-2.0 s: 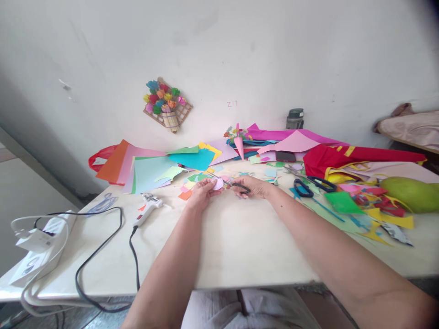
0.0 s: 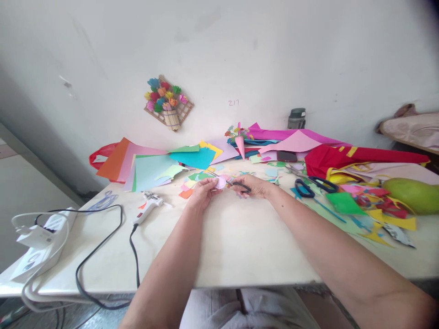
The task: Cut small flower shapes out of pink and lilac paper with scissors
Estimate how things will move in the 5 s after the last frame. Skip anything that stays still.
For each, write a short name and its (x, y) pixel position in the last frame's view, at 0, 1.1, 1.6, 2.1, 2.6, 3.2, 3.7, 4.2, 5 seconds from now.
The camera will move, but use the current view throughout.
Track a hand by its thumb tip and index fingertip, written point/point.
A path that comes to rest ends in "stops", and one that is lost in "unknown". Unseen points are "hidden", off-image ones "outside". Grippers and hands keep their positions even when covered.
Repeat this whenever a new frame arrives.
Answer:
left hand: (220, 178)/(217, 182) (219, 178)/(215, 181) (221, 180)/(217, 183) (221, 180)/(217, 182) (221, 180)/(216, 183) (228, 189)/(224, 190) (226, 184)/(223, 186) (219, 176)/(217, 179) (221, 179)/(219, 181)
right hand: (231, 189)/(232, 190) (229, 189)/(234, 191) (230, 190)/(233, 191) (229, 190)/(233, 191) (231, 190)/(233, 191) (227, 186)/(227, 175) (225, 184)/(227, 173) (228, 186)/(238, 188) (228, 193)/(237, 192)

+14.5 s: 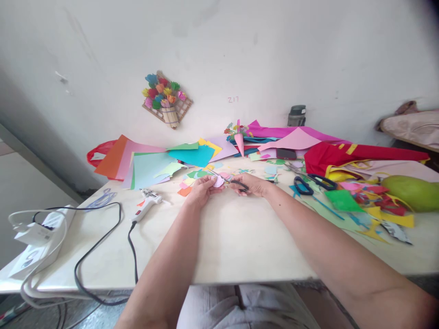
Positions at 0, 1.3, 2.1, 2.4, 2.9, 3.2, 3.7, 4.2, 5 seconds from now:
left hand: (219, 177)/(216, 180) (218, 176)/(215, 180) (226, 183)/(221, 185) (227, 185)/(221, 186) (220, 177)/(215, 180) (217, 176)/(213, 179) (218, 176)/(214, 178) (221, 180)/(216, 184) (220, 181)/(216, 185)
right hand: (227, 186)/(234, 189) (223, 189)/(230, 190) (225, 184)/(227, 176) (228, 181)/(227, 173) (225, 183)/(228, 178) (227, 187)/(234, 186) (231, 186)/(238, 189) (232, 190)/(239, 191) (231, 193)/(239, 192)

